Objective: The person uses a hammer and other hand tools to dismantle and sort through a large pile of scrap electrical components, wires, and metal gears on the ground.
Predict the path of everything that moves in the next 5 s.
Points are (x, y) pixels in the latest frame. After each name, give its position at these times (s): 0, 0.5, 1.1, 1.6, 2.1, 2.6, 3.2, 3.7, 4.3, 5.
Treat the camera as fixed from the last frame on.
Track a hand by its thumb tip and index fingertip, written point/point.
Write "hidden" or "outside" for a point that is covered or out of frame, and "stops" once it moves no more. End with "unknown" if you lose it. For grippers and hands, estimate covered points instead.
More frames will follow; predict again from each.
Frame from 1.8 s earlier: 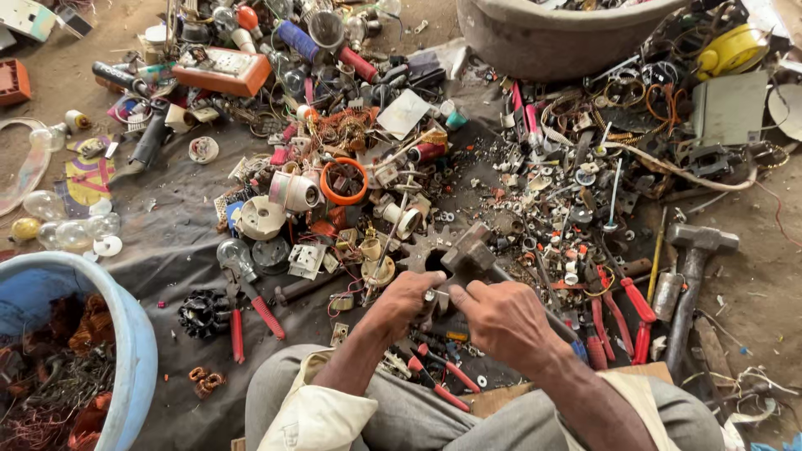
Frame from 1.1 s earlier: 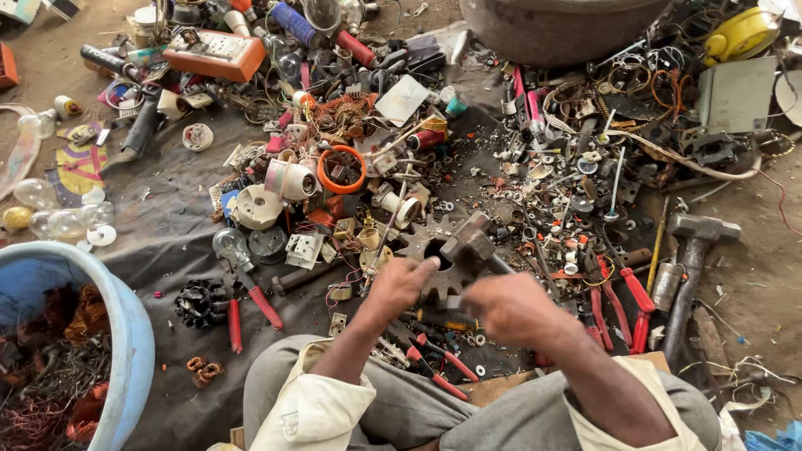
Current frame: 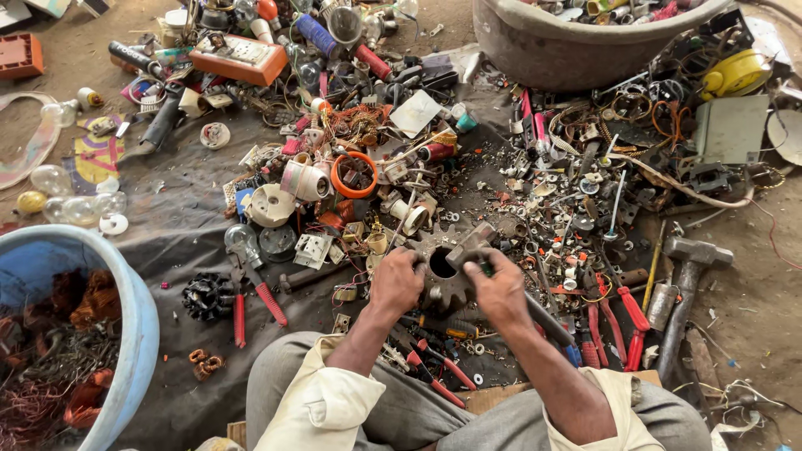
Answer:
small metal-handled hammer: (484, 257) (484, 257) (484, 257) (489, 257) (474, 262) (475, 254) (463, 260) (454, 268) (464, 258) (464, 259)
small dark component with silver tip: (419, 262) hidden hidden (426, 268) (353, 246) (423, 268) (421, 262) (413, 262) (417, 264) (420, 261)
left hand: (423, 267)/(420, 263) (431, 321)/(429, 318) (430, 310)/(429, 317) (418, 275)/(417, 272) (368, 249)/(360, 241) (427, 280)/(424, 259) (416, 262)/(417, 262) (413, 263)/(417, 253) (413, 263)/(416, 261) (422, 267)/(418, 258)
right hand: (469, 266)/(468, 259) (482, 289)/(481, 286) (494, 326)/(495, 325) (492, 287)/(512, 276) (474, 293)/(490, 264) (472, 293)/(487, 258) (470, 297)/(486, 262) (467, 298)/(478, 261) (472, 295)/(488, 258) (468, 297)/(482, 262)

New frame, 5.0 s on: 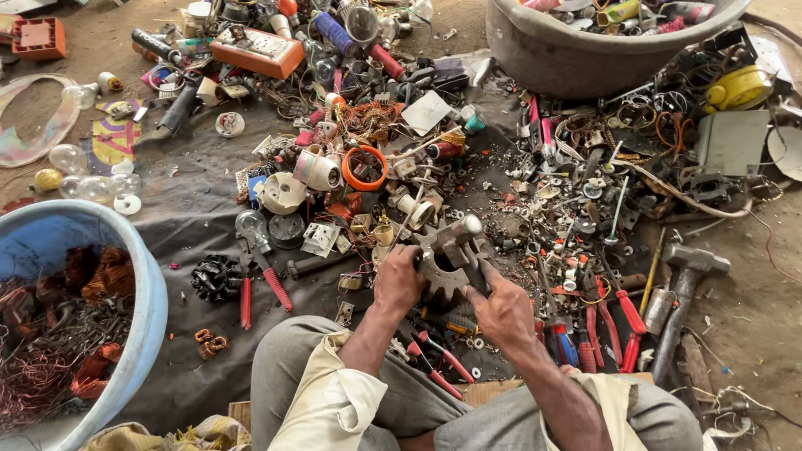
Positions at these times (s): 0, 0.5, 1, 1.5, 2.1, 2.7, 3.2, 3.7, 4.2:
small metal-handled hammer: (465, 253) (456, 257) (466, 248) (463, 250) (456, 254) (504, 253) (513, 267) stops
left hand: (424, 260)/(420, 252) (423, 255)/(414, 241) (425, 255)/(420, 251) (413, 253)/(417, 252) (415, 257)/(419, 250) (417, 247)/(419, 239) (413, 243)/(426, 236) stops
right hand: (467, 289)/(482, 258) (458, 292)/(471, 262) (463, 285)/(472, 261) (467, 286)/(483, 257) (468, 293)/(481, 262) (493, 277)/(496, 272) (511, 290)/(521, 278) (440, 375)/(466, 385) (481, 390)/(489, 388)

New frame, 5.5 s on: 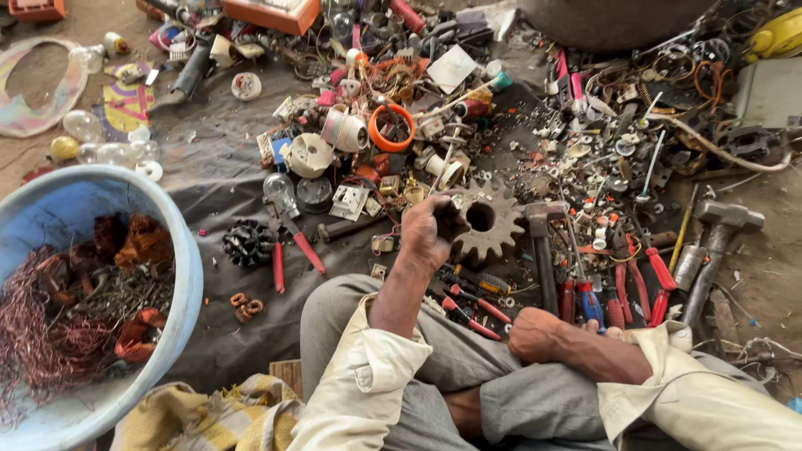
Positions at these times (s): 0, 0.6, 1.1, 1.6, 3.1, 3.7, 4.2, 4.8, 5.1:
small dark component with silver tip: (451, 210) (456, 204) (475, 209) (481, 212) (481, 231) (482, 230) (474, 222) (473, 225) (484, 228)
thin metal blade tool: hidden (506, 285) (493, 216) (496, 212) (492, 234) (492, 238) (492, 230) (492, 220) (492, 216)
left hand: (444, 197)/(457, 190) (446, 195)/(458, 189) (472, 205)/(480, 199) (474, 204)/(483, 202) (486, 213)/(480, 228) (478, 200)/(489, 225) (465, 198)/(484, 215) (472, 203)/(492, 208) (485, 209)/(495, 209)
right hand: (528, 350)/(537, 348) (514, 293)/(523, 296) (498, 226)/(499, 214) (504, 233)/(506, 214) (496, 243)/(492, 242) (499, 245)/(495, 241) (492, 233)/(480, 234) (501, 222)/(503, 211) (487, 228)/(483, 223)

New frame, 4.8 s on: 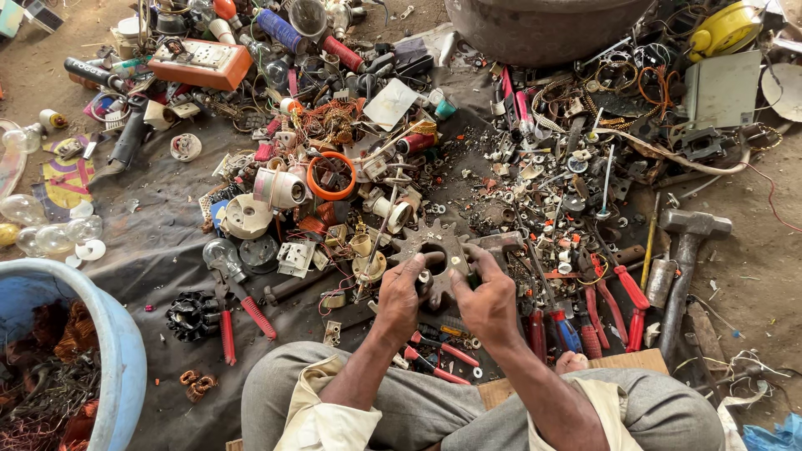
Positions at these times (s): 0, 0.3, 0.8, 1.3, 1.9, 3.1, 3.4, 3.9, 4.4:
small dark component with silver tip: (424, 278) (436, 281) (441, 274) (432, 270) (484, 265) hidden hidden hidden hidden
long thin metal rod: (382, 227) (382, 227) (382, 227) (382, 227) (382, 227) (382, 227) (382, 227) (383, 202) (288, 151)
left hand: (419, 255)/(442, 257) (433, 260)/(446, 257) (432, 262)/(441, 262) (420, 260)/(433, 247) (395, 238)/(400, 234) (448, 324)/(444, 324) (387, 247)/(374, 246) (374, 226)/(372, 223) (288, 193)/(277, 188)
right hand: (452, 273)/(453, 259) (439, 281)/(436, 274) (448, 270)/(446, 271) (438, 288)/(442, 263) (456, 303)/(453, 295) (476, 288)/(474, 285) (435, 357)/(440, 348) (432, 354)/(429, 342) (434, 353)/(430, 345)

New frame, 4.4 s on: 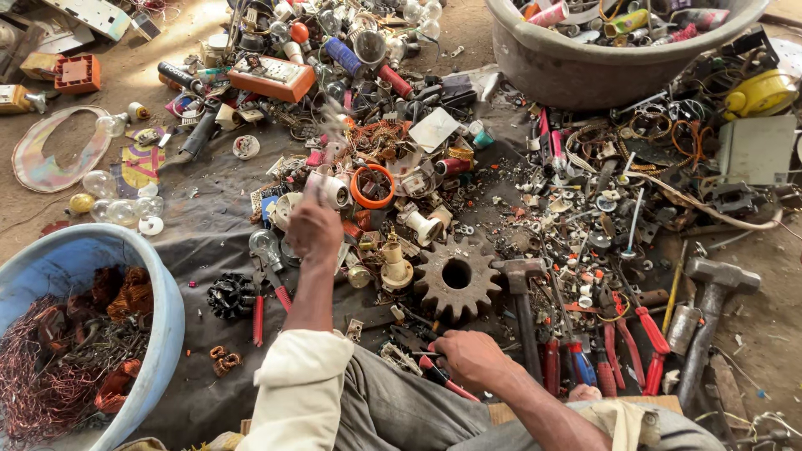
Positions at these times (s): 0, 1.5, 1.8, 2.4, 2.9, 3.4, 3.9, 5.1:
long thin metal rod: (332, 153) (341, 211) stops
small round coil component: hidden (456, 304) (459, 294) (435, 321) (449, 315) (461, 310) (472, 305) hidden
left hand: (324, 193)/(315, 188) (438, 325)/(438, 295) (438, 305)/(433, 306) (415, 287)/(420, 309) (192, 325)/(213, 343) (462, 302)/(462, 301) (466, 300)/(472, 297) (340, 265)/(336, 254)
right hand: (440, 360)/(437, 353) (450, 311)/(448, 285) (449, 304)/(457, 274) (440, 336)/(444, 320) (545, 303)/(538, 282) (580, 246)/(580, 236) (472, 313)/(460, 297) (554, 283)/(547, 276)

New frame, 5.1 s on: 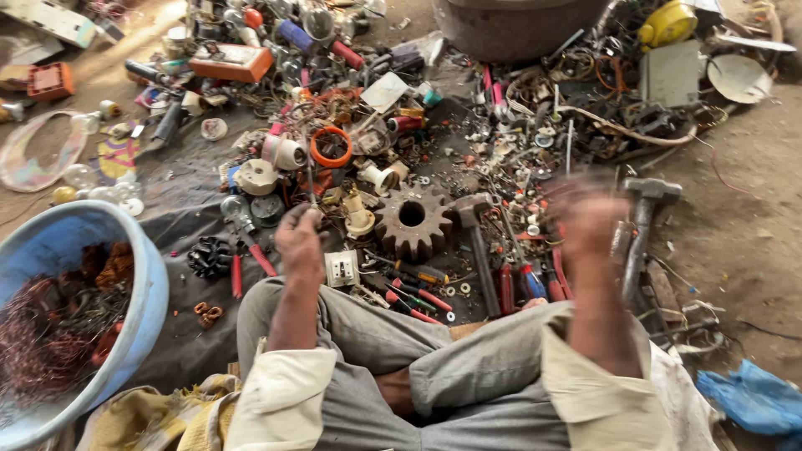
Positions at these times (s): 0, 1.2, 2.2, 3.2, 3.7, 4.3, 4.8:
small metal-handled hammer: (471, 224) (471, 224) (471, 224) (452, 186) (409, 197) (413, 196) (420, 191)
cream plastic lamp holder: (358, 218) (365, 188) (346, 181) stops
left hand: (315, 211)/(311, 205) (359, 194)/(346, 189) (391, 219)/(387, 213) (380, 220)/(383, 228) (382, 218)/(384, 225) (377, 214)/(381, 225) (377, 208)/(374, 202)
right hand: (496, 203)/(492, 201) (443, 231)/(446, 221) (451, 223)/(463, 215) (454, 224)/(462, 223) (415, 229)/(431, 223) (421, 228)/(437, 234) (426, 223)/(436, 229)

